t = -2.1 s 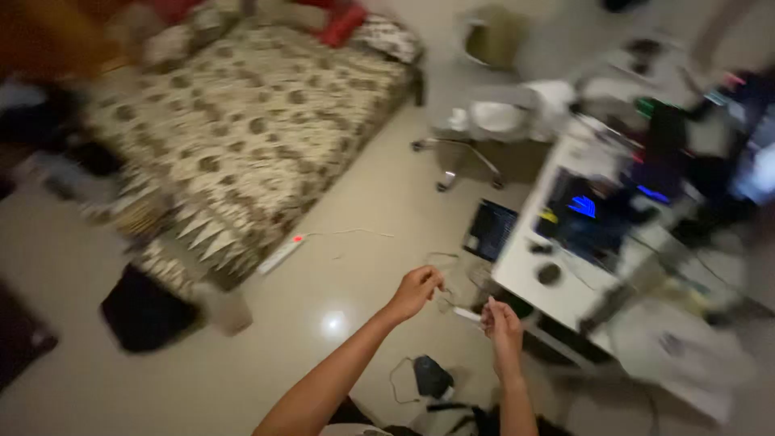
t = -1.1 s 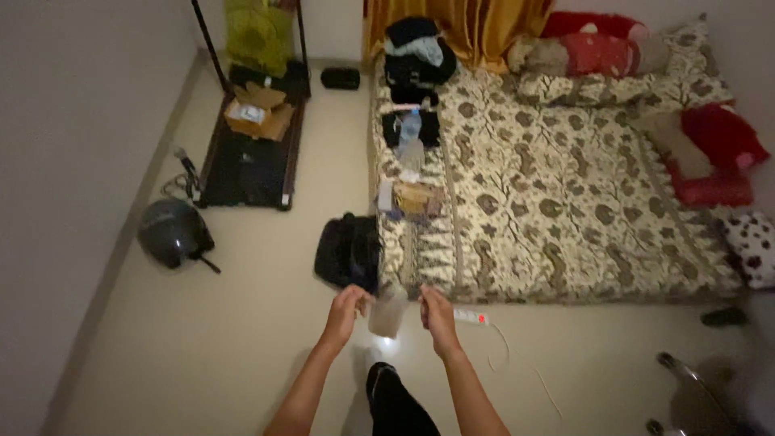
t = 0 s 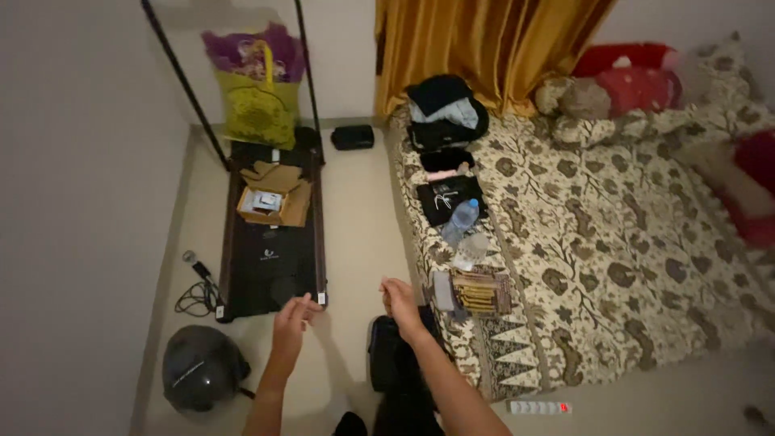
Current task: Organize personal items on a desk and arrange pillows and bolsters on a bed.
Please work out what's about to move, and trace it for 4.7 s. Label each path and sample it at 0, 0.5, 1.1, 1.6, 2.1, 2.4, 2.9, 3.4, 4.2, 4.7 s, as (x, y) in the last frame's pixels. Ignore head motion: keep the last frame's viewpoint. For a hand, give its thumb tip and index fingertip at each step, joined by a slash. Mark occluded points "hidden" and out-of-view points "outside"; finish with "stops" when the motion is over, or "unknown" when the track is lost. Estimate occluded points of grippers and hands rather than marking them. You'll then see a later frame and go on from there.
pink oblong case: (441, 174) (441, 174) (441, 174) (441, 174) (441, 174) (450, 163) (445, 183) (443, 181) (472, 140) (526, 212)
small clear bottle with gold cap: (463, 168) (463, 168) (463, 168) (463, 168) (463, 168) (463, 168) (468, 169) (467, 163) (496, 160) (539, 248)
left hand: (305, 297)/(317, 309) (320, 204)/(327, 217) (391, 118)/(391, 129) (422, 107)/(421, 117) (441, 135)/(441, 143) (446, 159)/(448, 158) (443, 182)/(448, 170) (446, 170)/(446, 176) (473, 136)/(482, 133) (517, 211)/(542, 205)
right hand: (386, 280)/(384, 293) (390, 211)/(385, 220) (424, 138)/(416, 145) (450, 129)/(441, 133) (462, 143)/(456, 146) (460, 167)/(462, 169) (463, 166)/(474, 166) (462, 162)/(475, 161) (492, 154)/(508, 159) (533, 237)/(543, 243)

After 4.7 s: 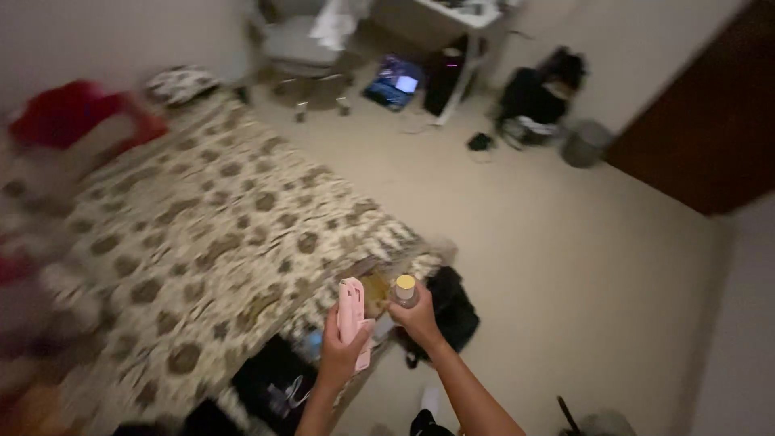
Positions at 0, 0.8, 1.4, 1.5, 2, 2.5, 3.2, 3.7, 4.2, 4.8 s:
pink oblong case: (352, 317) (529, 277) (596, 195) (610, 178) (600, 101) (559, 69) (539, 53) (531, 50) (533, 47) (542, 39)
small clear bottle with gold cap: (404, 292) (601, 309) (674, 218) (683, 192) (672, 83) (622, 46) (580, 29) (560, 37) (562, 36) (570, 8)
left hand: (368, 325)/(346, 300) (544, 291)/(538, 265) (610, 205)/(600, 186) (622, 189)/(609, 169) (609, 110)/(586, 105) (564, 81)/(545, 81) (541, 73)/(528, 69) (531, 74)/(518, 73) (529, 79)/(516, 74) (532, 78)/(524, 69)
right hand: (389, 302)/(395, 290) (569, 303)/(583, 297) (639, 223)/(653, 218) (647, 202)/(657, 197) (635, 104)/(642, 100) (594, 72)/(594, 71) (556, 59)/(557, 59) (538, 70)/(546, 64) (539, 74)/(552, 63) (535, 66)/(533, 75)

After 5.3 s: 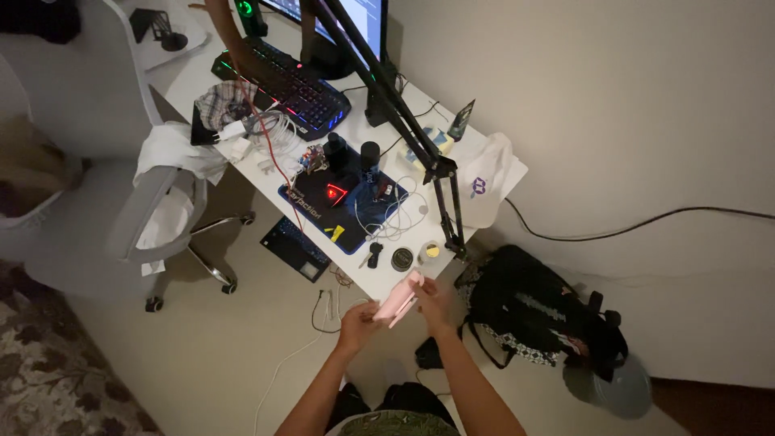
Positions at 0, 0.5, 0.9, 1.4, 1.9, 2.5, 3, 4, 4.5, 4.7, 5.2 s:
pink oblong case: (398, 299) (400, 296) (397, 298) (413, 323) (413, 323) hidden hidden hidden hidden hidden hidden
left hand: (388, 319)/(386, 307) (387, 315)/(382, 302) (387, 310)/(380, 301) (342, 302)/(346, 304) (250, 414)/(257, 406) outside outside unknown
right hand: (411, 283)/(416, 279) (414, 278)/(424, 276) (414, 277)/(425, 274) (400, 273)/(399, 287) (296, 325)/(305, 338) outside outside unknown

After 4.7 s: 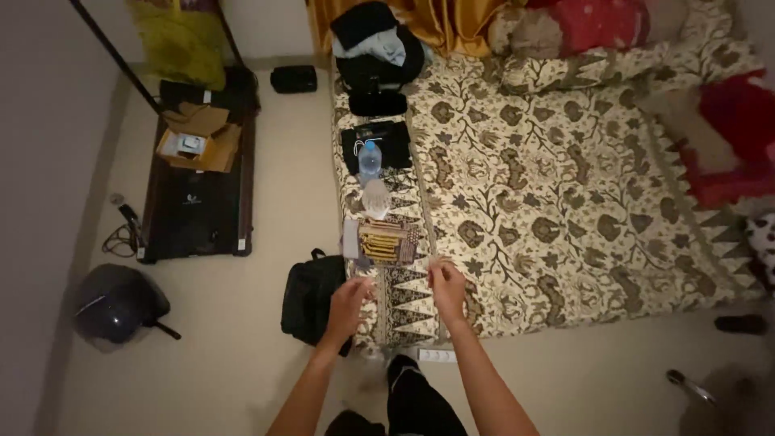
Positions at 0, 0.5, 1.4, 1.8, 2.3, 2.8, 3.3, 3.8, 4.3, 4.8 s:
purple and gold patterned prayer mat: (381, 242) (381, 242) (385, 262) (390, 267) (391, 313) (426, 337) (468, 342) (469, 334) (452, 361) (448, 343)
left hand: (365, 284)/(372, 285) (384, 272)/(380, 272) (386, 272)/(373, 255) (369, 275)/(373, 261) (386, 276)/(381, 269) (388, 293)/(378, 271) outside/(444, 345) (443, 373)/(460, 353) (421, 336)/(427, 328) (445, 339)/(450, 340)
right hand: (434, 263)/(429, 278) (415, 259)/(420, 260) (401, 236)/(401, 239) (410, 247)/(399, 252) (377, 385)/(411, 328) (494, 347)/(489, 327) (515, 332)/(500, 312) (563, 360)/(537, 331) (541, 381)/(536, 360) (488, 362)/(486, 351)

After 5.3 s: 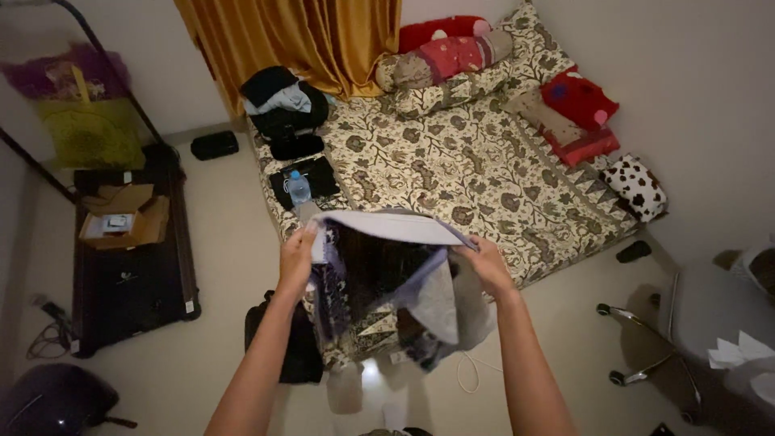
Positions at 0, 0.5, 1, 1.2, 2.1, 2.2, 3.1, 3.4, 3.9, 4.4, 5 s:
purple and gold patterned prayer mat: (387, 276) (383, 299) (388, 295) (391, 296) (394, 301) (393, 311) (379, 302) (372, 293) (342, 294) (327, 287) (320, 272)
left hand: (314, 230)/(321, 236) (398, 244)/(396, 256) (378, 266)/(377, 267) (379, 263)/(379, 272) (373, 267)/(368, 270) (372, 261)/(369, 267) (373, 256)/(378, 256) (371, 258)/(370, 256) (324, 234)/(331, 223) (291, 216)/(297, 208) (282, 213)/(289, 202)
right hand: (455, 247)/(453, 243) (396, 273)/(394, 235) (408, 247)/(406, 238) (417, 243)/(415, 232) (430, 256)/(428, 261) (431, 258)/(425, 266) (393, 263)/(389, 263) (391, 264)/(390, 262) (385, 340)/(379, 332) (395, 328)/(393, 328) (343, 329)/(374, 302)

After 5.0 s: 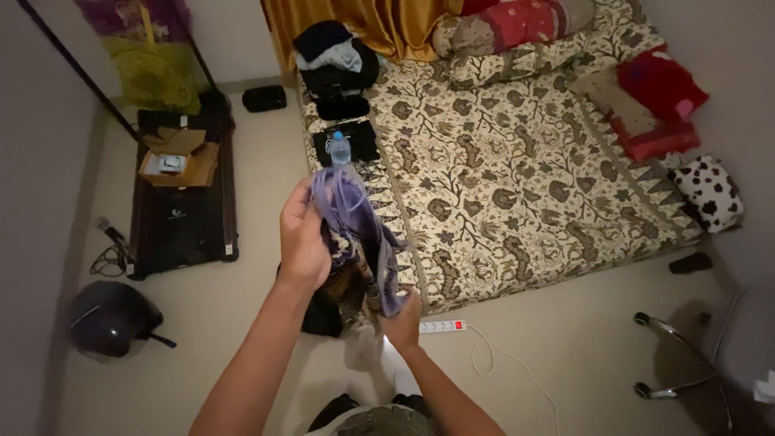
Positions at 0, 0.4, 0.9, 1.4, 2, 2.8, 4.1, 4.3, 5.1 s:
purple and gold patterned prayer mat: (357, 252) (348, 251) (347, 260) (388, 285) (382, 287) (384, 291) (417, 279) (422, 273) (445, 289)
left hand: (326, 192)/(333, 181) (314, 191)/(324, 178) (320, 199)/(328, 189) (399, 283)/(377, 239) (372, 255)/(372, 248) (360, 253)/(358, 244) (275, 232)/(278, 236) (267, 223)/(267, 232) (308, 271)/(304, 257)
right hand: (374, 308)/(408, 286) (372, 302)/(391, 281) (378, 294)/(378, 277) (409, 268)/(402, 257) (439, 292)/(444, 280) (471, 263)/(482, 267) (583, 253)/(586, 255) (590, 254)/(592, 256) (633, 266)/(641, 259)

